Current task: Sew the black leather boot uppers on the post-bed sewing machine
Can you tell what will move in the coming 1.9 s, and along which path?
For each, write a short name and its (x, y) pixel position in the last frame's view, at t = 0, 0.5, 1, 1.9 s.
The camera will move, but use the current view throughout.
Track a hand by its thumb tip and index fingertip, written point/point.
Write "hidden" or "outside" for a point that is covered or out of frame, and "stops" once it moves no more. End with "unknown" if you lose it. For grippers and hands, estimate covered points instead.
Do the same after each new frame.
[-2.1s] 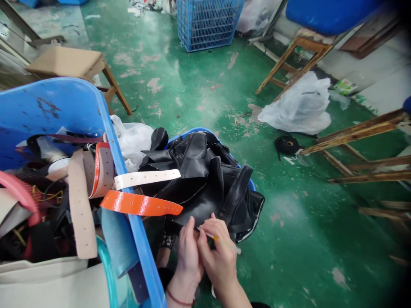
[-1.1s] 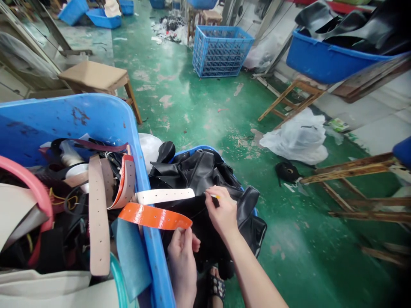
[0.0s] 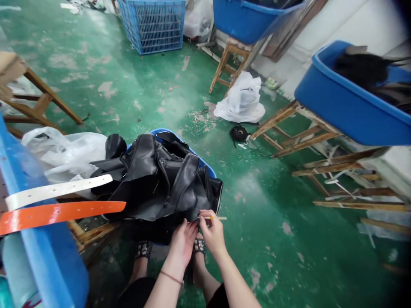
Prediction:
thin white and yellow marking pen: (212, 218) (206, 219) (208, 218) (208, 232)
left hand: (189, 218)/(192, 218) (188, 216)/(188, 221) (187, 216)/(187, 218) (192, 227)/(193, 228)
right hand: (203, 216)/(200, 218) (198, 218)/(196, 220) (199, 217)/(197, 220) (199, 228)/(200, 231)

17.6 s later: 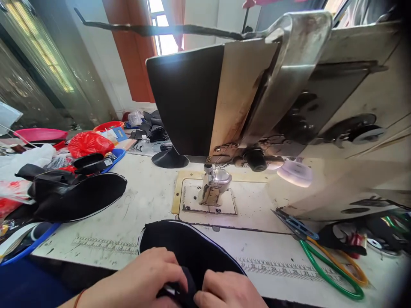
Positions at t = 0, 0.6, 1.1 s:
black boot upper with zipper: (187, 257) (212, 244) (210, 200)
left hand: outside/(188, 301) (196, 220)/(208, 204) (213, 181)/(217, 182)

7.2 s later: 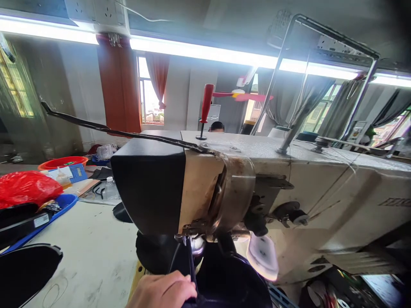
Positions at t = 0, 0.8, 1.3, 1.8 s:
black boot upper with zipper: hidden (202, 278) (195, 283) (194, 285)

